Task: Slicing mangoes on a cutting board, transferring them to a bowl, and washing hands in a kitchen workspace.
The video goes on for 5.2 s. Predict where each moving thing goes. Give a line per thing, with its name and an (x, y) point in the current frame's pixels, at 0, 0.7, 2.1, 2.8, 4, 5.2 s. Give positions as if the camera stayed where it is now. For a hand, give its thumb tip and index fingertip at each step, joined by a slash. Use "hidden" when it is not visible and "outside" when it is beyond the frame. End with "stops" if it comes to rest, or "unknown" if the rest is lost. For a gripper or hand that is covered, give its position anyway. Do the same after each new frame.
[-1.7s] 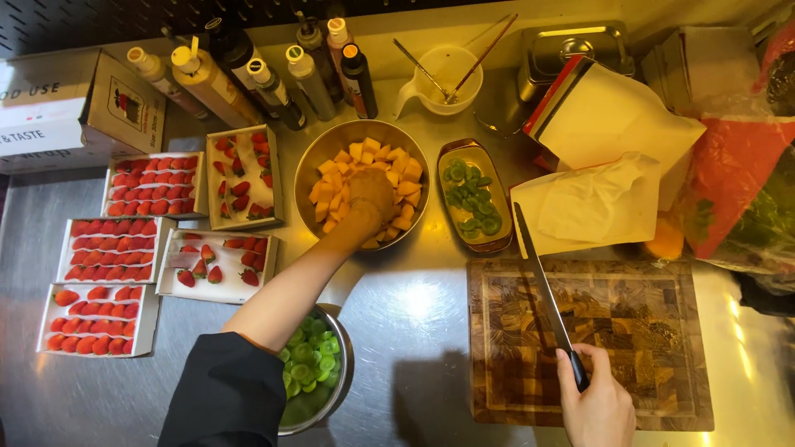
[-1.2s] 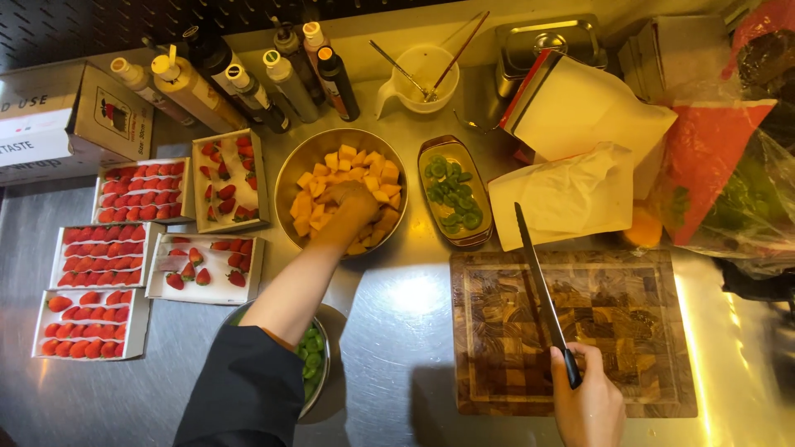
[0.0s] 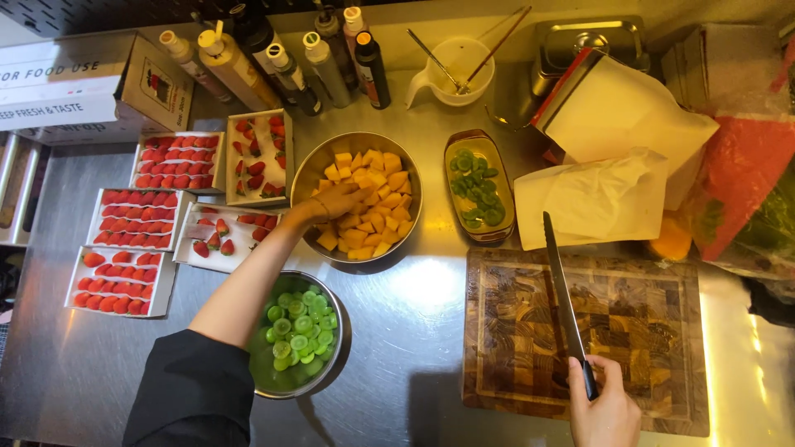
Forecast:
black-handled serrated knife: (569, 313) (576, 322) (586, 331) (605, 358) (641, 376) (612, 375)
steel bowl of mango cubes: (356, 199) (366, 208) (369, 217) (366, 214) (380, 230) (380, 230)
thick peeled mango piece: hidden hidden hidden hidden (574, 325) (553, 324)
left hand: (369, 193)/(363, 193) (378, 186)/(377, 193) (378, 201)/(383, 195) (366, 230)/(372, 214) (556, 332)/(575, 317) (551, 339)/(561, 321)
right hand: (574, 364)/(590, 363) (579, 374)/(596, 375) (592, 389)/(608, 388) (606, 418)/(619, 414) (663, 442)/(657, 443) (636, 439)/outside

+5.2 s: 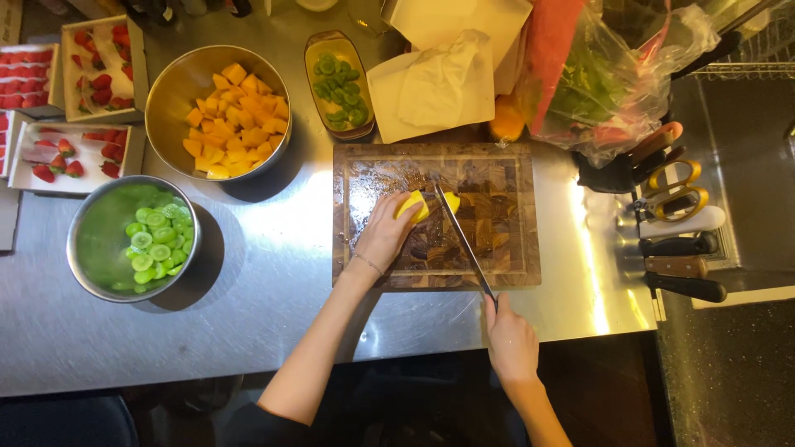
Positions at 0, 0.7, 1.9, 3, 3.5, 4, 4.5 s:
black-handled serrated knife: (470, 252) (510, 253) (526, 262) (437, 245) stops
small mango tip: (452, 201) (477, 210) (287, 111) hidden hidden hidden hidden
left hand: (413, 223)/(418, 204) (473, 222)/(467, 209) (288, 117)/(280, 114) (409, 224)/(411, 202) stops
right hand: (486, 299)/(499, 311) (516, 303)/(517, 316) (525, 309)/(523, 318) (449, 297)/(466, 310) stops

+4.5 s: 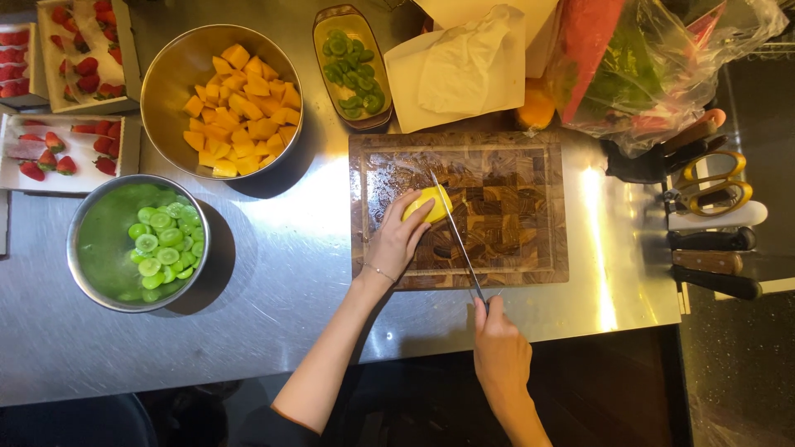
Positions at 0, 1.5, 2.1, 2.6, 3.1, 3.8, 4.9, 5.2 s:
black-handled serrated knife: (461, 243) (445, 245) (491, 260) (526, 315) (499, 264) (493, 263) (557, 259) (563, 268)
small mango slice: hidden (437, 207) (459, 211) (474, 214) (484, 213) (486, 212) (470, 188) (467, 182)
left hand: (428, 227)/(431, 202) (418, 228)/(418, 206) (475, 220)/(496, 200) (483, 193)/(478, 187) (478, 225)/(474, 211) (473, 226)/(478, 213) (489, 188)/(471, 177) (477, 158)/(471, 178)
right hand: (476, 304)/(492, 313) (461, 303)/(478, 311) (507, 304)/(523, 312) (537, 349)/(551, 353) (512, 326)/(523, 333) (505, 322)/(516, 333) (552, 313)/(546, 327) (557, 322)/(550, 339)

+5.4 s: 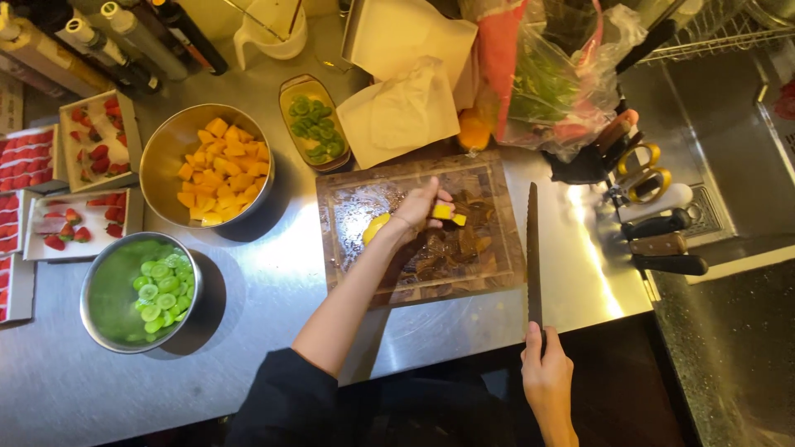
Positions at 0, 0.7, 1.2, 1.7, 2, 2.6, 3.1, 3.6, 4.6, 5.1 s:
black-handled serrated knife: (534, 273) (529, 267) (420, 264) (409, 265) (409, 264) (410, 261) (400, 264) (404, 270) (425, 250) (420, 249)
small mango slice: (443, 212) (426, 205) hidden hidden hidden hidden hidden hidden hidden hidden
left hand: (441, 181)/(451, 203) (435, 205)/(425, 199) (326, 207)/(321, 195) (385, 251)/(382, 230) (386, 250)/(382, 229) (380, 254)/(369, 234) (378, 254)/(373, 233) (379, 255)/(373, 236) (399, 248)/(373, 213) (398, 247)/(384, 220)
right hand: (533, 326)/(527, 342) (533, 321)/(528, 335) (436, 315)/(449, 319) (425, 316)/(442, 320) (423, 316)/(441, 324) (422, 313)/(438, 318) (415, 317)/(432, 323) (417, 316)/(433, 324) (451, 296)/(467, 300) (446, 291)/(463, 297)

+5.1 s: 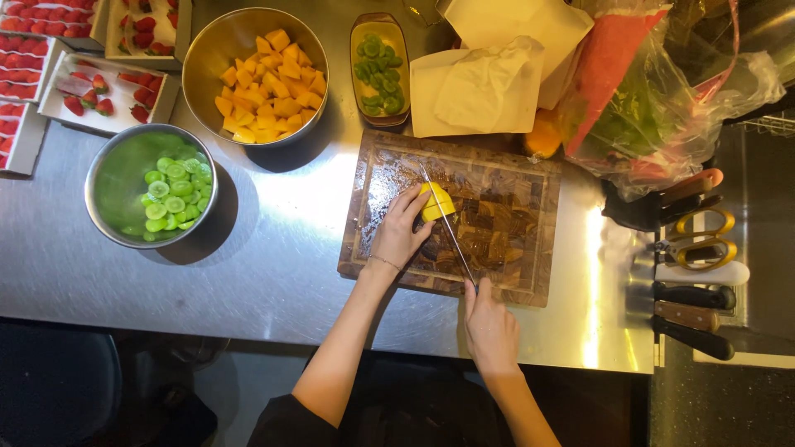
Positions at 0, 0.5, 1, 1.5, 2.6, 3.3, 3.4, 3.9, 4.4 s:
black-handled serrated knife: (452, 233) (451, 235) (471, 246) (489, 262) (422, 219) (438, 237) (440, 243) (339, 139) (345, 130)
steel bowl of mango cubes: (255, 77) (255, 77) (255, 77) (255, 77) (255, 79) (264, 87) (261, 88) (258, 108) (262, 119)
thick peeled mango piece: (435, 202) (437, 202) (437, 206) (385, 172) hidden hidden hidden hidden hidden
left hand: (431, 224)/(426, 192) (432, 224)/(430, 193) (446, 228)/(434, 184) (401, 172)/(389, 162) (239, 48)/(230, 43) (329, 98)/(332, 91) (327, 95)/(330, 88) (312, 99)/(320, 88) (284, 128)/(290, 112)
right hand: (468, 283)/(481, 294) (464, 285)/(478, 298) (477, 300)/(488, 306) (495, 309)/(492, 316) (423, 251)/(420, 262) (433, 276)/(430, 283) (430, 284)/(429, 291) (299, 160)/(316, 165) (307, 149)/(326, 154)

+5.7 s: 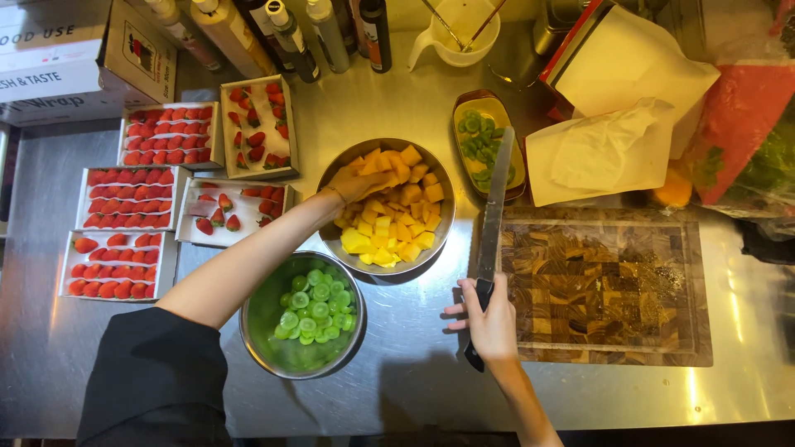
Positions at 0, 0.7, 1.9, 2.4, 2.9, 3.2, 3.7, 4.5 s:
black-handled serrated knife: (489, 248) (520, 278) (532, 283) (637, 305) (653, 325) (646, 322) (609, 324) (605, 320)
long peeled mango piece: hidden hidden (358, 204) (575, 248) (568, 285) (572, 294) (577, 288) (577, 288)
left hand: (389, 177)/(387, 177) (417, 191)/(412, 185) (355, 174)/(371, 184) (573, 262)/(578, 237) (583, 311)/(612, 290) (595, 309)/(557, 270) (572, 309)/(582, 287) (569, 308)/(583, 284)
right hand: (466, 283)/(473, 284) (499, 312)/(500, 314) (513, 318)/(518, 322) (624, 354)/(616, 347) (664, 386)/(659, 380) (664, 380)/(657, 377) (636, 386)/(642, 389) (627, 379)/(635, 385)

